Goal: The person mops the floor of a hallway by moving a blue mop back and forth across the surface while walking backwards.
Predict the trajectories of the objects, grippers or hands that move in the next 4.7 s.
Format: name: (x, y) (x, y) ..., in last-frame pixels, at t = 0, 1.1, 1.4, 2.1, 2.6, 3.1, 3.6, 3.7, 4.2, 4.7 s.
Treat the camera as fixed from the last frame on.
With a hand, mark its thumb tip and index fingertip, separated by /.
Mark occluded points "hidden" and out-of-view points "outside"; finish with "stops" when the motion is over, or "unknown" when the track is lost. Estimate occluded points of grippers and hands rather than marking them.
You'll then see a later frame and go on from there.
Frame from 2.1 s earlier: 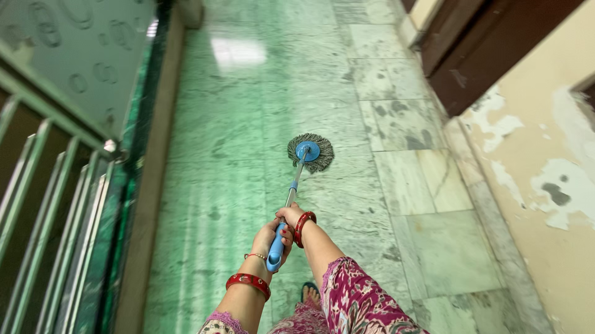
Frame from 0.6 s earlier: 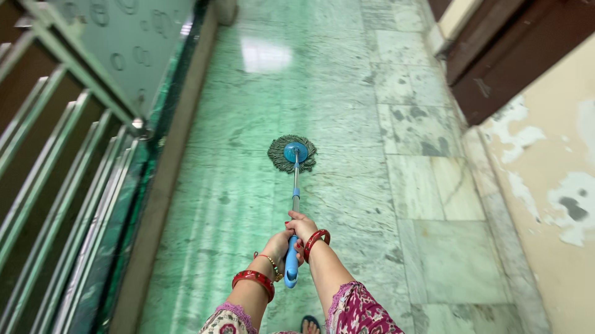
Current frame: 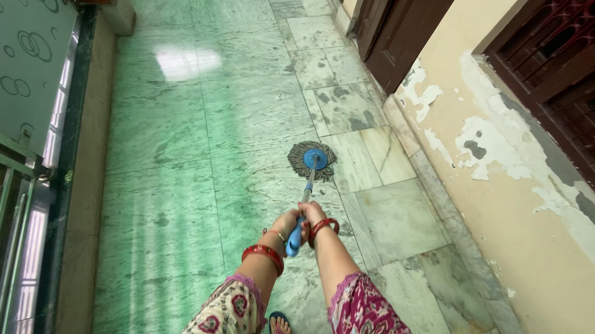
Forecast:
blue spin mop with grey strings: (309, 186) (137, 235) (133, 236) (284, 223) (335, 232) (242, 252) (136, 304) (141, 302) (222, 295) (330, 284)
left hand: (300, 209)/(303, 220) (145, 270)/(154, 272) (142, 248)/(148, 253) (284, 248)/(284, 260) (325, 255)/(331, 267) (230, 286)/(239, 295) outside outside (240, 321)/(243, 331) (328, 319)/outside
right hand: (300, 204)/(298, 203) (144, 266)/(151, 255) (156, 246)/(141, 237) (280, 232)/(274, 230) (325, 244)/(326, 253) (232, 273)/(239, 279) (146, 329)/(154, 325) (152, 319)/(158, 313) (231, 302)/(224, 301) (326, 303)/(319, 290)

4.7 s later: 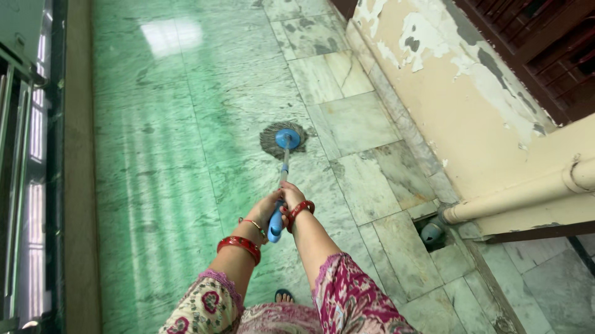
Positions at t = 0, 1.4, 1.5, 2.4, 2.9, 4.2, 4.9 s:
blue spin mop with grey strings: (284, 169) (123, 230) (127, 227) (279, 203) (298, 210) (174, 268) (305, 241)
left hand: (281, 190)/(283, 201) (143, 248)/(151, 252) (143, 245)/(149, 251) (279, 228)/(283, 244) (288, 241)/(294, 247) (195, 297)/(201, 299) (304, 275)/(310, 284)
right hand: (283, 187)/(279, 182) (145, 245)/(147, 231) (149, 239)/(149, 224) (281, 223)/(276, 216) (289, 229)/(290, 236) (191, 296)/(185, 278) (303, 265)/(300, 249)

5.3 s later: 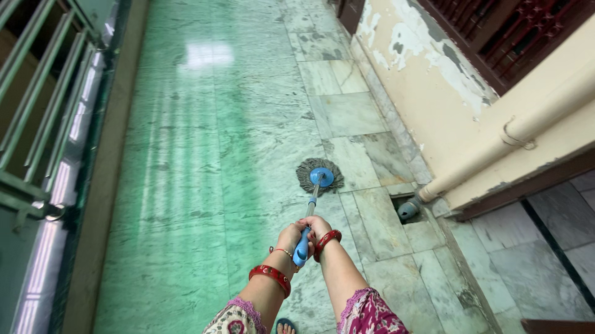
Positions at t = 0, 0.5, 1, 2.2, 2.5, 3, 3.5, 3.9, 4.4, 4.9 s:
blue spin mop with grey strings: (312, 200) (234, 212) (158, 229) (328, 243) (331, 251) (238, 264) (152, 299) (194, 294) (306, 281) (343, 284)
left hand: (304, 224)/(309, 230) (232, 242)/(240, 247) (161, 239)/(169, 243) (331, 268)/(332, 281) (324, 274)/(329, 286) (235, 298)/(244, 304) (163, 320)/outside (226, 314)/(225, 316) (319, 305)/(318, 321) (336, 313)/(341, 332)
right hand: (304, 218)/(307, 224) (230, 236)/(233, 236) (159, 236)/(171, 238) (328, 259)/(324, 254) (324, 262)/(327, 271) (234, 288)/(237, 293) (172, 302)/(171, 292) (214, 289)/(204, 287) (300, 282)/(307, 297) (330, 300)/(330, 306)

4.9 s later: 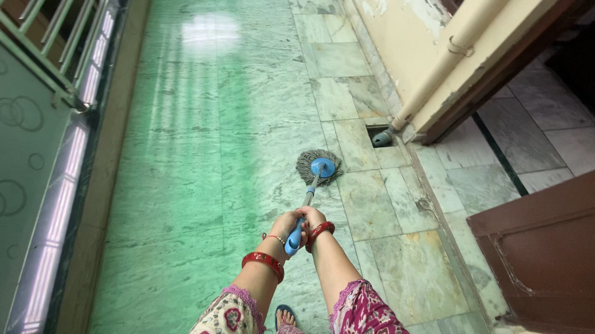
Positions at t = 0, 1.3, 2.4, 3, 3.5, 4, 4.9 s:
blue spin mop with grey strings: (311, 190) (177, 218) (345, 260) (257, 248) (176, 273) (218, 285) (336, 331)
left hand: (301, 209)/(303, 221) (194, 231)/(200, 239) (328, 285)/(333, 296) (250, 283)/(256, 290) (190, 303)/(201, 306) (236, 315)/(238, 321) outside
right hand: (301, 206)/(300, 211) (194, 226)/(187, 222) (328, 274)/(330, 282) (248, 274)/(254, 273) (191, 303)/(197, 276) (231, 306)/(227, 287) outside

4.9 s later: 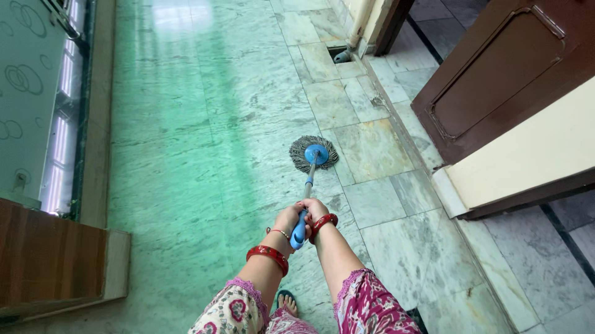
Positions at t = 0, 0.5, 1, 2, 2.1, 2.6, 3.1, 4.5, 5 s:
blue spin mop with grey strings: (310, 181) (257, 186) (195, 212) (326, 228) (339, 232) (318, 235) (223, 243) (354, 269) (310, 255)
left hand: (301, 205)/(306, 210) (255, 218)/(261, 222) (214, 235)/(224, 236) (324, 256)/(329, 265) (333, 261)/(338, 271) (310, 268)/(317, 277) (230, 274)/(238, 277) (340, 300)/(345, 310) (301, 286)/(308, 291)
right hand: (302, 201)/(302, 202) (253, 211)/(258, 210) (211, 236)/(212, 229) (320, 251)/(319, 237) (335, 255)/(337, 242) (308, 261)/(311, 255) (225, 269)/(230, 265) (339, 293)/(343, 280) (300, 273)/(308, 280)

